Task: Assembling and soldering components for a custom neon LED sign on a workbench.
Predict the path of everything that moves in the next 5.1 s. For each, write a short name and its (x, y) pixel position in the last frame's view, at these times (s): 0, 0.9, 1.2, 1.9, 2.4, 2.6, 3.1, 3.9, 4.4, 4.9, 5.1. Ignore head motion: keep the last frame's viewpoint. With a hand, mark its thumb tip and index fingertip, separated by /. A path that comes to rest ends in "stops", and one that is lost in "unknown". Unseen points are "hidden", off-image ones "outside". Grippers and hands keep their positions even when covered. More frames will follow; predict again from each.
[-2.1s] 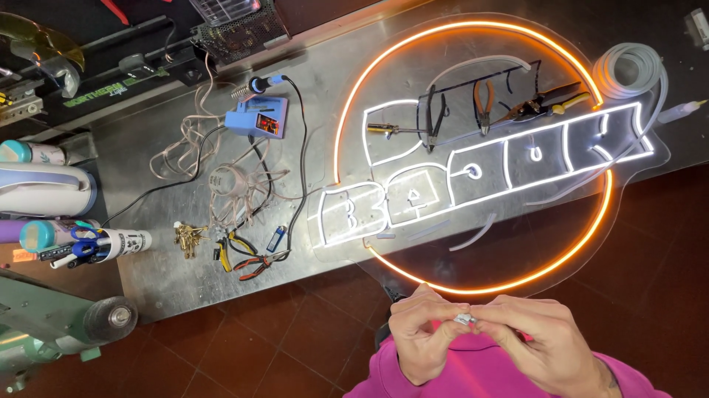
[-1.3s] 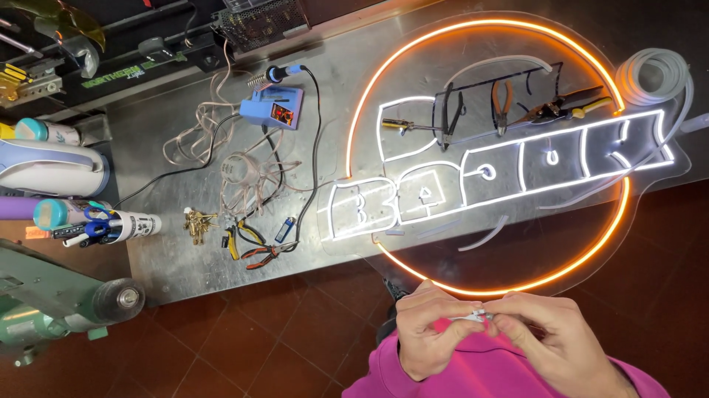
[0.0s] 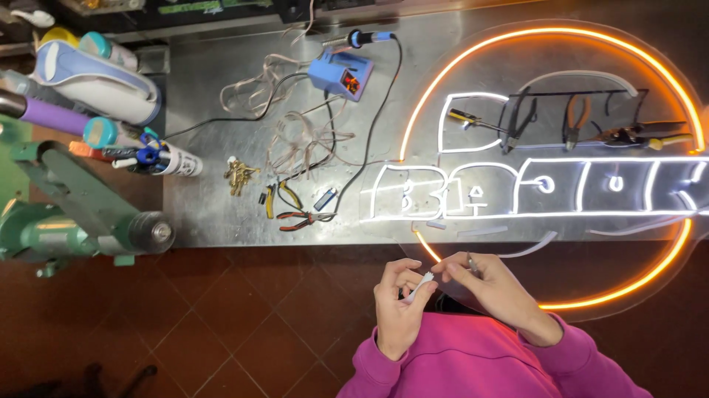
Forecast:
short white LED neon strip piece: (420, 287) (540, 282) (560, 278) (544, 295) (529, 295) (530, 298) (528, 292) (526, 288) (535, 307) (539, 303) (539, 313)
slim metal craft knife: (472, 265) (607, 282) (586, 284) (588, 293) (566, 289) (564, 293) (575, 290) (574, 292) (556, 299) (559, 296) (550, 299)
left hand: (435, 286)/(422, 264) (503, 297)/(501, 278) (532, 306)/(536, 296) (527, 308)/(527, 305) (510, 310)/(513, 306) (511, 315)/(512, 310) (502, 302)/(513, 288) (494, 302)/(499, 289) (531, 329)/(529, 322) (528, 324)/(523, 324) (531, 330)/(519, 333)
right hand: (449, 274)/(435, 274) (573, 271)/(560, 267) (543, 286)/(538, 274) (550, 285)/(544, 263) (534, 281)/(525, 258) (533, 283)/(522, 264) (531, 290)/(522, 263) (544, 282)/(530, 282) (528, 289)/(520, 316) (537, 283)/(527, 315) (525, 287)/(535, 322)

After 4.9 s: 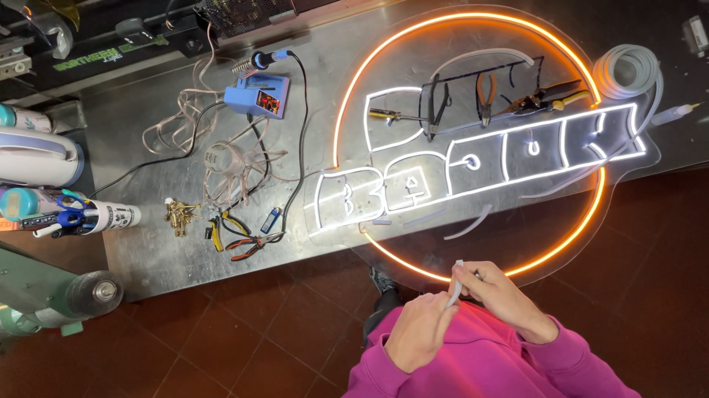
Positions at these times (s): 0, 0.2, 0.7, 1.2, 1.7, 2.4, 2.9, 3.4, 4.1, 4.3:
short white LED neon strip piece: (456, 287) (459, 297) (462, 294) (472, 295) (438, 271) (305, 253) stops
short white LED neon strip piece: (422, 218) (422, 218) (422, 218) (422, 218) (422, 218) (422, 218) (420, 223) (391, 255) (290, 244) (293, 247)
slim metal craft knife: (477, 275) (471, 280) (478, 273) (485, 278) (477, 268) (459, 263) (473, 235) (419, 255) stops
left hand: (454, 310)/(452, 310) (459, 314)/(450, 320) (452, 317)/(449, 319) (456, 322)/(444, 324) (424, 284)/(425, 270) (292, 256)/(294, 252) (317, 259)/(313, 254) (383, 258)/(389, 248) (291, 244)/(288, 247) (292, 246)/(291, 252)
right hand: (456, 268)/(455, 300) (448, 274)/(463, 305) (459, 266)/(463, 297) (467, 255)/(473, 285) (452, 262)/(444, 269) (440, 265)/(438, 259) (440, 227)/(435, 218) (402, 258)/(401, 252) stops

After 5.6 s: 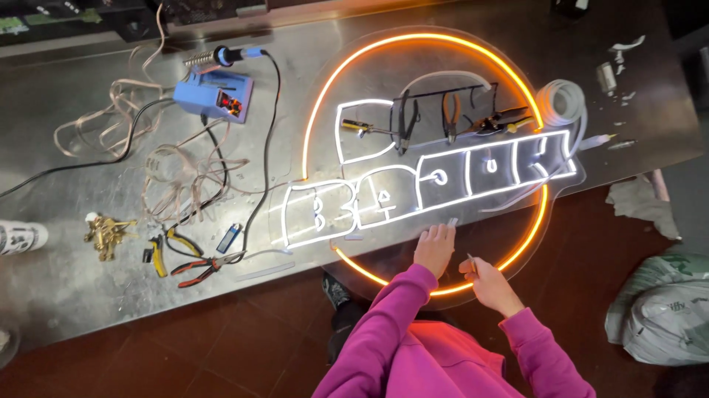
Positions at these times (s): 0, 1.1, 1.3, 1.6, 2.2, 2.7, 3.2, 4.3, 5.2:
curved white LED neon strip piece: (449, 227) (459, 264) (460, 265) (461, 267) (468, 265) (470, 272) (468, 272) (476, 271) (466, 273)
slim metal craft knife: (473, 264) (485, 267) (483, 271) (484, 273) (490, 272) (495, 279) (496, 279) (497, 276) (492, 280)
left hand: (450, 251)/(450, 226) (465, 266)/(474, 265) (471, 270)/(480, 267) (470, 271)/(483, 267) (481, 272)/(490, 263) (494, 281)/(503, 278) (492, 277)/(499, 267) (500, 278)/(512, 269) (492, 282)/(499, 268)
right hand: (473, 277)/(462, 268) (489, 275)/(479, 265) (486, 276)/(475, 284) (486, 278)/(483, 287) (491, 277)/(487, 289) (494, 284)/(503, 305) (496, 286)/(502, 303) (492, 286)/(494, 293) (493, 287)/(494, 295)

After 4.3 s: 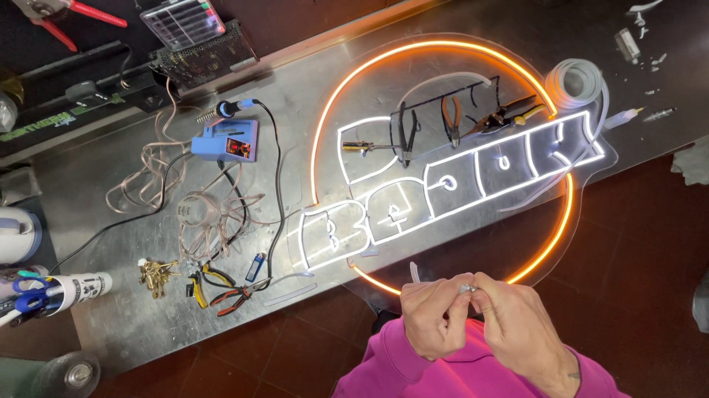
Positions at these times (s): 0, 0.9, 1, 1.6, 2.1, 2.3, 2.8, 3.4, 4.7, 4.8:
curved white LED neon strip piece: (443, 287) (434, 290) (431, 291) (430, 305) (440, 331) (434, 331) (427, 313) (432, 315) (452, 330) (452, 330)
slim metal craft knife: (477, 290) (473, 294) (475, 295) (503, 301) (482, 311) (478, 320) (489, 310) (482, 327) (491, 341) (491, 341)
left hand: (467, 293)/(476, 283) (460, 297)/(464, 283) (452, 297)/(462, 279) (464, 312)/(463, 310) (468, 344)/(491, 334) (467, 349)/(491, 346) (458, 324)/(454, 314) (462, 328)/(459, 317) (482, 348)/(474, 333) (480, 346)/(472, 333)
right hand: (473, 300)/(476, 307) (473, 302)/(477, 309) (481, 303)/(482, 317) (476, 315)/(472, 310) (494, 350)/(492, 348) (483, 357)/(488, 348) (500, 328)/(476, 303) (499, 345)/(478, 323) (510, 359)/(488, 340) (510, 357)/(488, 338)

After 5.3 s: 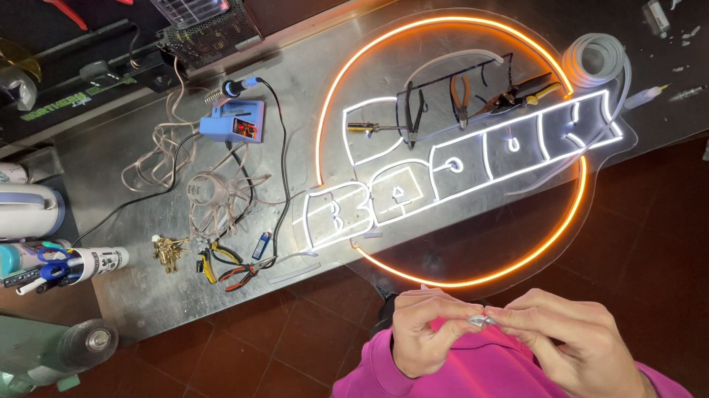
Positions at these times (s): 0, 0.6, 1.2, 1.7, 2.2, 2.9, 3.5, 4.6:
curved white LED neon strip piece: (454, 312) (458, 315) (457, 312) (418, 310) (360, 329) (338, 311) (380, 297) (385, 290)
slim metal craft knife: (494, 322) (493, 322) (492, 320) (487, 306) (413, 296) (316, 251) (441, 260) (429, 280)
left hand: (482, 328)/(477, 315) (482, 331)/(476, 315) (481, 328)/(475, 312) (463, 316)/(460, 306) (393, 308)/(389, 304) (332, 319)/(326, 292) (370, 312)/(362, 309) (418, 287)/(412, 275)
right hand: (515, 335)/(492, 318) (508, 332)/(486, 318) (509, 328)/(484, 314) (489, 318)/(468, 305) (407, 305)/(401, 295) (306, 264)/(290, 247) (415, 282)/(410, 281) (438, 290)/(417, 274)

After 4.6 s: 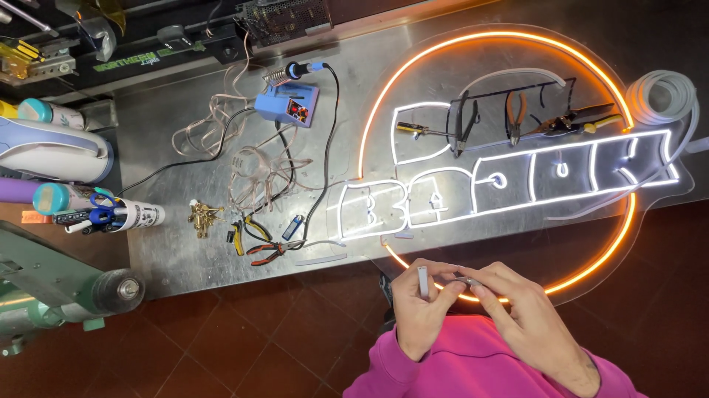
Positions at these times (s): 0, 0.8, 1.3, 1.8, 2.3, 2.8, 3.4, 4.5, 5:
left hand: (459, 286)/(456, 273) (460, 283)/(459, 285) (462, 282)/(461, 280) (440, 274)/(451, 289) (444, 281)/(450, 288) (448, 289)/(453, 294) (450, 291)/(455, 296) (448, 287)/(452, 289) (447, 283)/(450, 292)
right hand: (479, 293)/(458, 274) (477, 288)/(476, 276) (471, 294)/(462, 279) (485, 282)/(471, 271) (470, 296)/(459, 281) (471, 300)/(478, 305) (475, 302)/(482, 303) (470, 295)/(473, 294) (469, 284)/(473, 286)

